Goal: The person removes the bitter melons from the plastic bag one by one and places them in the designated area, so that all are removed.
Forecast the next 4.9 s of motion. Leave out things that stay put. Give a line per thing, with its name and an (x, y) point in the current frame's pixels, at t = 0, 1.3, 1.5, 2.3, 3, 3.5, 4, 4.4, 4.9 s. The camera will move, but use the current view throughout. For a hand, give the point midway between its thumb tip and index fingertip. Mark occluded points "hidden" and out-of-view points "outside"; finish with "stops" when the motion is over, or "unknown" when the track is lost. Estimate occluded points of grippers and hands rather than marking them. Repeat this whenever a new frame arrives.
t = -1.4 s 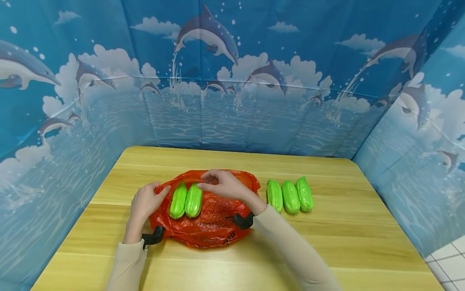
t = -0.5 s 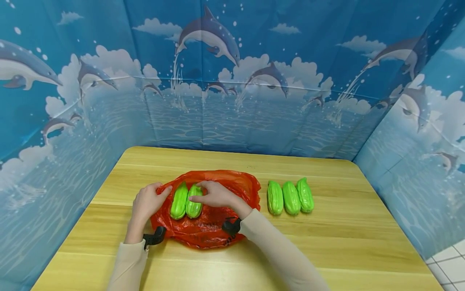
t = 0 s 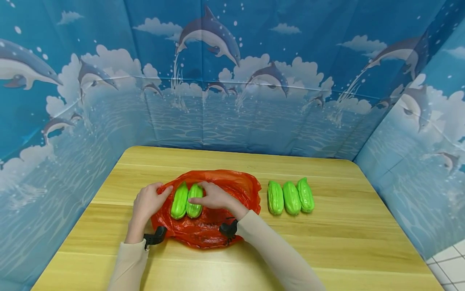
green bitter melon: (195, 201) (197, 201) (197, 201) (200, 199) (202, 198) (204, 196) (208, 190) (213, 187) (221, 184)
right hand: (201, 192) (203, 191) (204, 191) (206, 189) (207, 189) (209, 187) (213, 181) (218, 178) (226, 175)

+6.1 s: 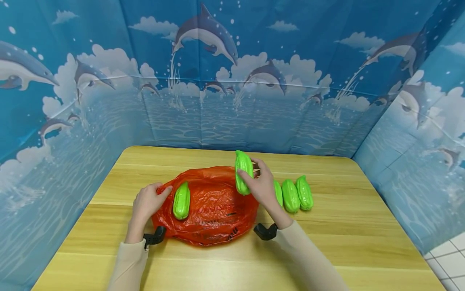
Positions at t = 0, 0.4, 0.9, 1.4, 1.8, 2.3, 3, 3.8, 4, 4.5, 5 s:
green bitter melon: (244, 173) (254, 170) (267, 169) (282, 169) (296, 171) (308, 176) (316, 182) (319, 187) (320, 187) (322, 189) (319, 191)
right hand: (251, 164) (261, 161) (274, 160) (289, 161) (305, 164) (317, 169) (325, 176) (328, 180) (330, 180) (331, 183) (329, 184)

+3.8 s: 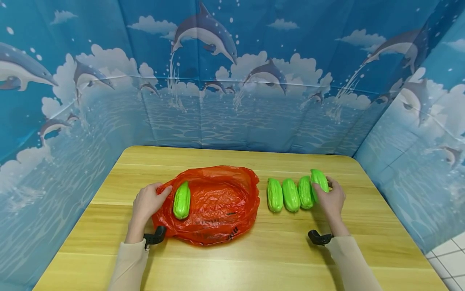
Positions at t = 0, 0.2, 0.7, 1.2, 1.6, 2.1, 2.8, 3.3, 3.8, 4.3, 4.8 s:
right hand: (329, 180) (330, 179) (332, 182) (330, 183) (330, 184) (329, 186) (329, 186) (332, 181) (329, 171) (315, 162) (296, 157)

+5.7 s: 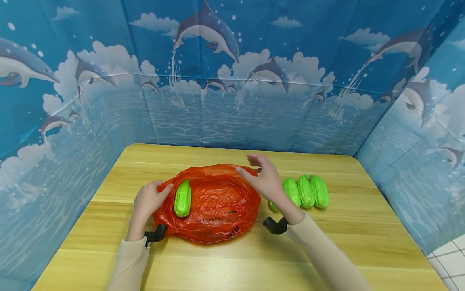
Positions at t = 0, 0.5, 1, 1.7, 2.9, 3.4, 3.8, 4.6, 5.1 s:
right hand: (249, 162) (229, 169) (214, 175) (204, 182) (195, 194) (192, 198) (188, 202) (188, 199) (190, 197)

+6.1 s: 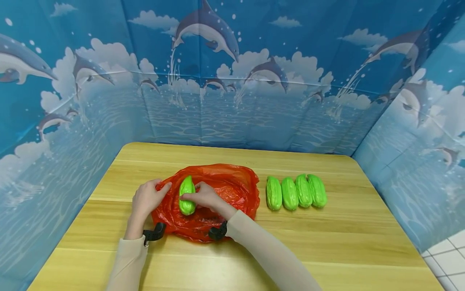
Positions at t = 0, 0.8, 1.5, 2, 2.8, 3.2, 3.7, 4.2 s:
green bitter melon: (187, 196) (193, 194) (208, 182) (221, 175) (240, 168) (249, 166) (262, 165) (274, 165)
right hand: (194, 194) (201, 190) (215, 179) (228, 171) (248, 163) (257, 161) (270, 160) (283, 161)

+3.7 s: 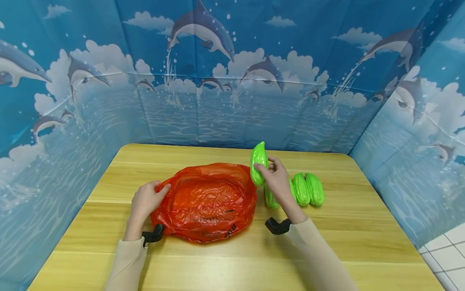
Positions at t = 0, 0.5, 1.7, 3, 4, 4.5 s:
green bitter melon: (259, 164) (272, 164) (297, 167) (319, 171) (330, 181) (330, 184)
right hand: (267, 159) (280, 160) (308, 163) (330, 168) (342, 179) (342, 182)

